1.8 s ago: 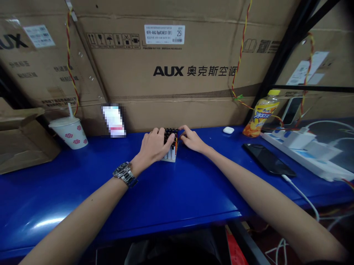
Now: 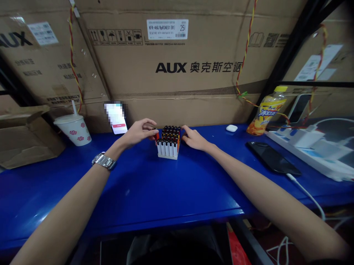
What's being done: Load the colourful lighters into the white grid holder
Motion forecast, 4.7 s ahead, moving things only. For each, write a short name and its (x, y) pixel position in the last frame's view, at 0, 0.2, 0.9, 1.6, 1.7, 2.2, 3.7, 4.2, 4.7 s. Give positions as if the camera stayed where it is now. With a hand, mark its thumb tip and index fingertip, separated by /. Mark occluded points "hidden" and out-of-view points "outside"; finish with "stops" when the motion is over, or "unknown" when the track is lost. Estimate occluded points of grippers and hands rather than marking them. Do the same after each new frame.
white grid holder: (168, 156) (168, 156) (168, 156) (168, 156) (168, 156) (168, 156) (168, 144) (174, 140) (172, 132)
bunch of colourful lighters: (169, 142) (169, 142) (169, 142) (169, 142) (169, 142) (169, 147) (158, 140) (165, 141) (174, 142)
left hand: (158, 131)/(156, 127) (161, 130)/(156, 130) (165, 128)/(156, 133) (163, 132)/(158, 137) (163, 132)/(158, 137) (188, 133)/(180, 124) (163, 127)/(167, 119) (158, 126)/(166, 130) (166, 134)/(168, 135)
right hand: (183, 137)/(178, 131) (183, 137)/(178, 131) (183, 138)/(178, 132) (183, 138)/(178, 133) (183, 138)/(178, 133) (182, 136)/(179, 135) (174, 140)/(169, 141) (172, 129)/(164, 131) (170, 129)/(168, 131)

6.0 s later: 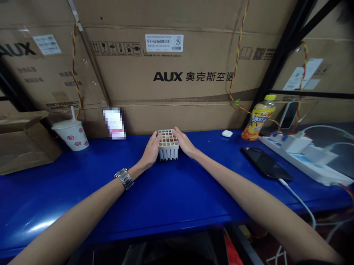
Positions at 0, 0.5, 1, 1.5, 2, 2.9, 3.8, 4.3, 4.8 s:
white grid holder: hidden (168, 138) (168, 138) (168, 136) (168, 133) (146, 113) (139, 155) (133, 152) (133, 152)

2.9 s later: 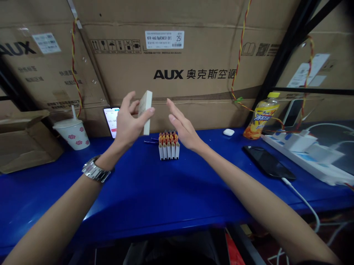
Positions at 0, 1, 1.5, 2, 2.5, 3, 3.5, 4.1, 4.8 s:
white grid holder: (146, 112) (139, 154) (134, 151) (134, 151) (134, 151) (134, 151) (134, 151) (137, 153) (159, 151)
bunch of colourful lighters: (169, 146) (169, 146) (168, 146) (170, 154) (171, 152) (173, 152) (177, 150) (176, 149) (192, 154)
left hand: (154, 111)/(137, 93) (148, 127)/(148, 126) (163, 132)/(167, 131) (163, 139)/(166, 140) (164, 142)/(160, 139) (180, 180)/(173, 155) (175, 145)/(173, 136) (140, 158)/(144, 146) (158, 157)/(165, 147)
right hand: (169, 115)/(165, 99) (179, 126)/(174, 127) unknown

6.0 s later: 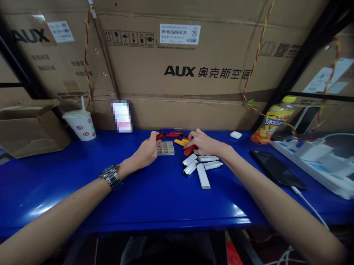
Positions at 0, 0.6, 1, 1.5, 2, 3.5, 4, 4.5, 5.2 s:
red lighter: (160, 137) (157, 139) (155, 141) (155, 142) (155, 143) (147, 138) (148, 138) (149, 139) (151, 140)
orange-red lighter: (189, 149) (185, 148) (182, 133) (195, 130) hidden (194, 136) (190, 137) (180, 143) (154, 139)
left hand: (158, 142)/(161, 138) (163, 138)/(158, 143) (165, 139)/(154, 147) (164, 141)/(154, 148) (161, 144)/(155, 148) (148, 133)/(147, 140) (151, 136)/(148, 144) (162, 138)/(158, 138) (151, 134)/(152, 134)
right hand: (196, 148)/(185, 150) (187, 147)/(183, 148) (184, 135)/(182, 134) (192, 123)/(195, 127) unknown

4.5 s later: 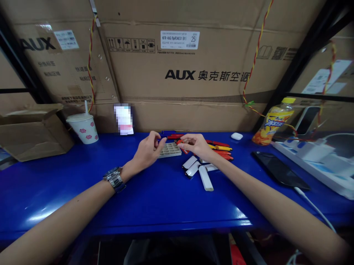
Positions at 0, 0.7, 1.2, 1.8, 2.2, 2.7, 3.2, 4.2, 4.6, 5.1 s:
orange-red lighter: (182, 145) (157, 141) (156, 142) (157, 142) (157, 141) (157, 142) (158, 139) stops
orange-red lighter: hidden (201, 153) (201, 153) (201, 153) (190, 151) (190, 151) (182, 148) (167, 142) (167, 142) (165, 146)
orange-red lighter: hidden hidden hidden hidden hidden hidden hidden (201, 146) (192, 147) (188, 141)
left hand: (164, 140)/(161, 140) (153, 136)/(154, 136) (152, 139)/(154, 136) (152, 142)/(154, 131) (157, 140)/(157, 132) (150, 142)/(157, 137) (178, 153)/(178, 143) (168, 143)/(165, 149) stops
right hand: (178, 146)/(180, 144) (184, 140)/(182, 142) (197, 133)/(194, 135) (211, 151)/(203, 149) (199, 151)/(193, 149) (199, 152)/(193, 149) (188, 150)/(186, 145) (203, 144)/(201, 141) (188, 154)/(189, 151) (188, 144)/(188, 145)

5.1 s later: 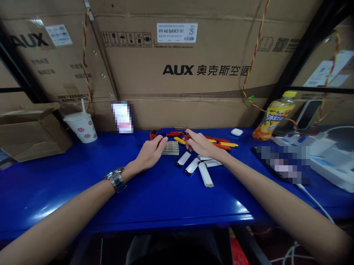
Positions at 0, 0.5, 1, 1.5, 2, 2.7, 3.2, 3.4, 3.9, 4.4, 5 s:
orange-red lighter: (163, 142) (160, 146) (159, 144) (150, 130) (154, 136) (154, 139) (154, 139) (155, 139) (156, 139) (156, 136) hidden
orange-red lighter: (187, 138) (194, 138) (194, 136) (192, 139) (191, 140) (190, 141) (191, 138) (188, 140) (185, 143) (179, 147) (154, 140)
left hand: (167, 139)/(163, 148) (161, 137)/(158, 153) (157, 133)/(159, 151) (149, 124)/(154, 128) (154, 135)/(153, 131) (153, 137)/(155, 131) (153, 135)/(154, 130) (156, 136)/(158, 132) (151, 137)/(154, 134) (173, 145)/(174, 142) (152, 136)/(155, 134)
right hand: (187, 140)/(188, 142) (192, 127)/(193, 140) (194, 125)/(192, 141) (191, 125)/(191, 144) (189, 128)/(191, 145) (187, 129)/(190, 147) (189, 127)/(186, 142) (186, 127)/(182, 141) (182, 131)/(179, 142) (178, 135)/(169, 138) (199, 122)/(193, 128)

